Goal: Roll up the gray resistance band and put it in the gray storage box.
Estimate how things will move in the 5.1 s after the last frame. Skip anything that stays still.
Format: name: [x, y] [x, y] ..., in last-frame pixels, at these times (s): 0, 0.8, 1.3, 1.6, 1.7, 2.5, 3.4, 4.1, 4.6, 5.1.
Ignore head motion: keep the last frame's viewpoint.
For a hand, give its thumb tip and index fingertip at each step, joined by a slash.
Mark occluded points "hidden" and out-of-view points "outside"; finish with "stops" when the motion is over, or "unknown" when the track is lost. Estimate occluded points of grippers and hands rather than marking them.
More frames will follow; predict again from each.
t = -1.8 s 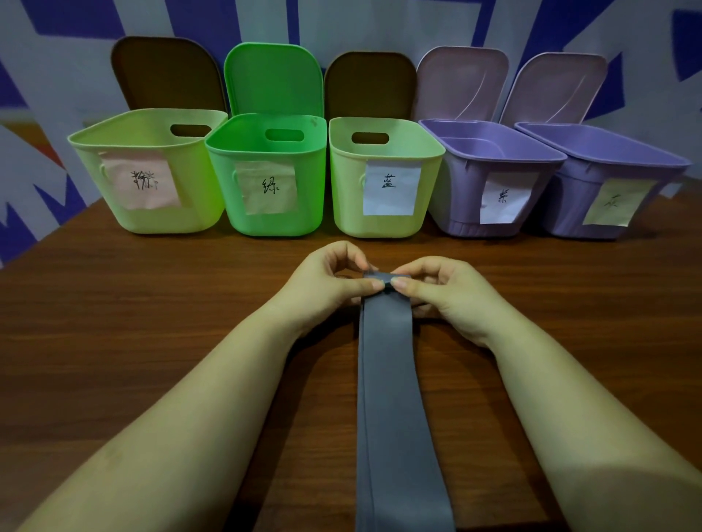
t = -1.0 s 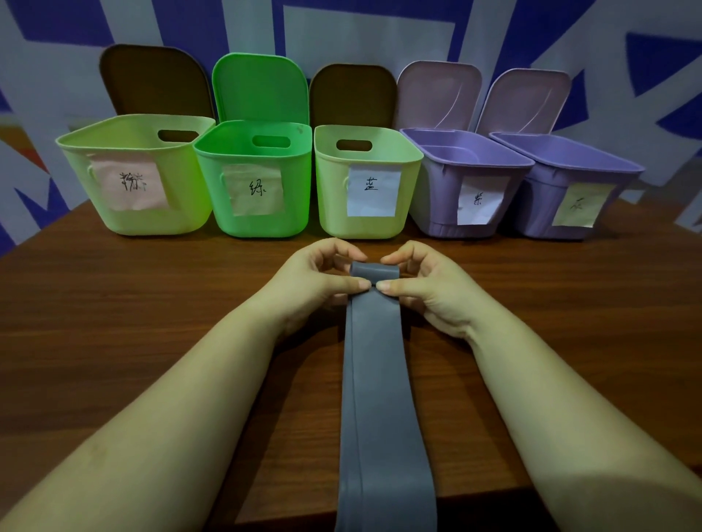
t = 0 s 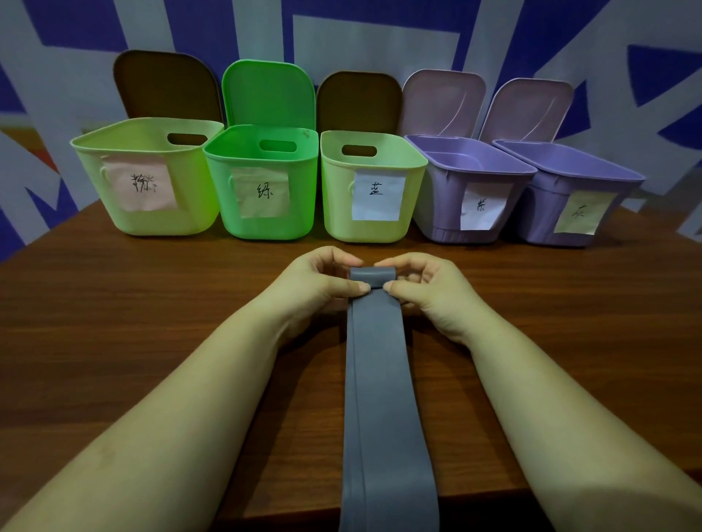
gray resistance band: [381, 395] [376, 390] [378, 388] [383, 389] [384, 389] [386, 389] [492, 442] hidden outside outside
left hand: [368, 291]/[364, 266] [359, 282]/[355, 260] [357, 283]/[350, 259] [359, 279]/[354, 259] [358, 279]/[353, 258] [364, 292]/[367, 265] [510, 416]/[517, 312] unknown
right hand: [381, 286]/[373, 266] [380, 285]/[378, 259] [375, 276]/[371, 272] [375, 273]/[369, 273] [375, 275]/[370, 273] [386, 261]/[378, 289] [581, 335]/[495, 356] unknown

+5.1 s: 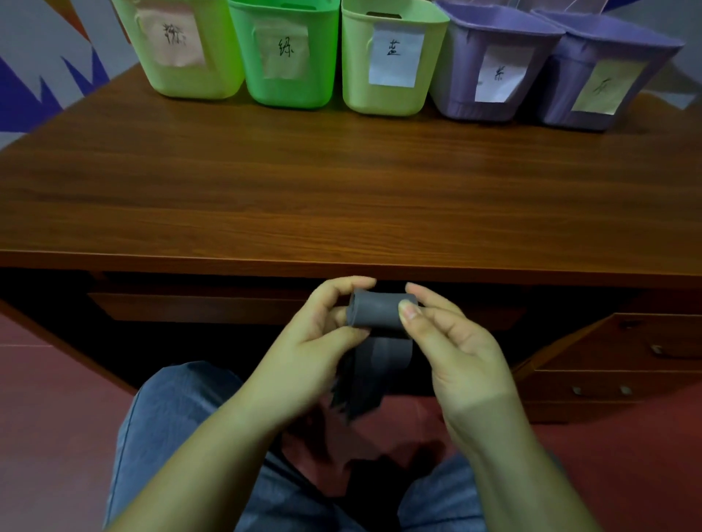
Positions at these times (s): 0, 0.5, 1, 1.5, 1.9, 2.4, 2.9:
gray resistance band: [380, 320] [376, 323] [371, 317] [378, 308] [386, 308] [394, 310] [390, 331]
left hand: [369, 329]/[381, 285] [374, 291]/[373, 301] [363, 285]/[370, 282] [363, 278]/[382, 290] [380, 298]/[383, 272] [389, 272]/[398, 292] [391, 266]/[415, 288]
right hand: [411, 310]/[382, 313] [389, 318]/[374, 312] [380, 309]/[383, 303] [380, 322]/[381, 277] [407, 276]/[362, 290] [404, 286]/[398, 279] [395, 311]/[394, 234]

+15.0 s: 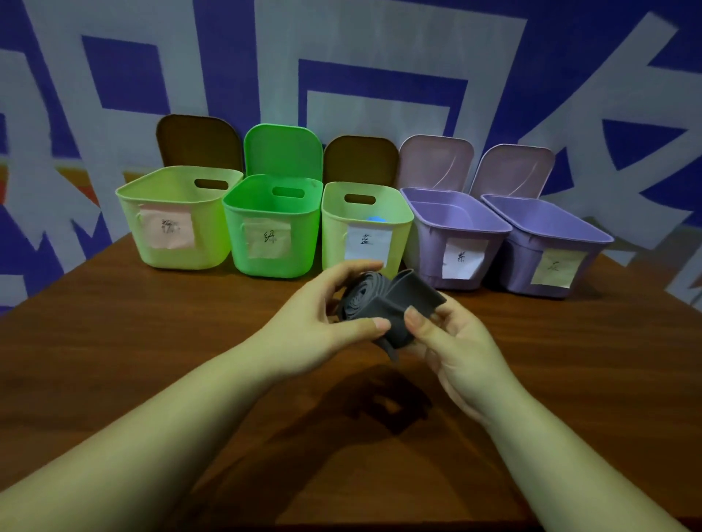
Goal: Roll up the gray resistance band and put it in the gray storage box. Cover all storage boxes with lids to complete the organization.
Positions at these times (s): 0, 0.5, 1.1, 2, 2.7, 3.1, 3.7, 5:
gray resistance band: [389, 306] [460, 233] [526, 136] [560, 174] [523, 237] [522, 241] [517, 244] [517, 244]
left hand: [389, 326]/[388, 265] [474, 228]/[481, 172] [553, 139]/[540, 108] [594, 175]/[567, 162] [536, 236]/[517, 230] [532, 245]/[509, 231] [512, 241]/[512, 239] [491, 172]/[500, 156]
right hand: [406, 319]/[390, 293] [469, 222]/[459, 213] [554, 153]/[546, 154] [567, 205]/[561, 193] [550, 216]/[546, 204] [552, 216]/[545, 203] [552, 217]/[544, 205] [543, 162]/[535, 142]

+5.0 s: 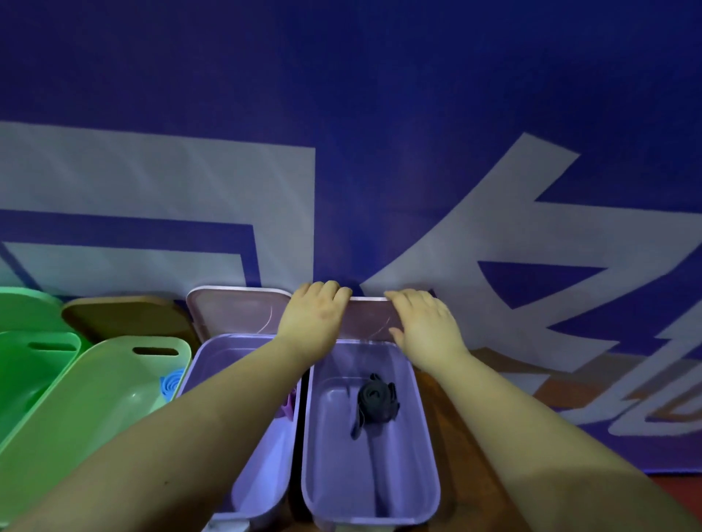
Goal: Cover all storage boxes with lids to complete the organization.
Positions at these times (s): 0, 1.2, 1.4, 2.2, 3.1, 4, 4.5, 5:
pale lilac box lid: [370, 318] [386, 378] [380, 380] [366, 435] [368, 428] [367, 430] [359, 443] [338, 443]
left hand: [316, 338]/[333, 310] [358, 400]/[347, 392] [356, 414]/[340, 374] outside/[301, 423] [352, 519]/[310, 423] [350, 530]/[322, 407] outside/[301, 404] [196, 332]/[190, 277]
right hand: [390, 324]/[387, 286] [412, 405]/[430, 353] [401, 412]/[424, 370] outside/[420, 445] [401, 520]/[418, 438] [399, 505]/[412, 423] [366, 481]/[383, 399] [246, 324]/[279, 283]

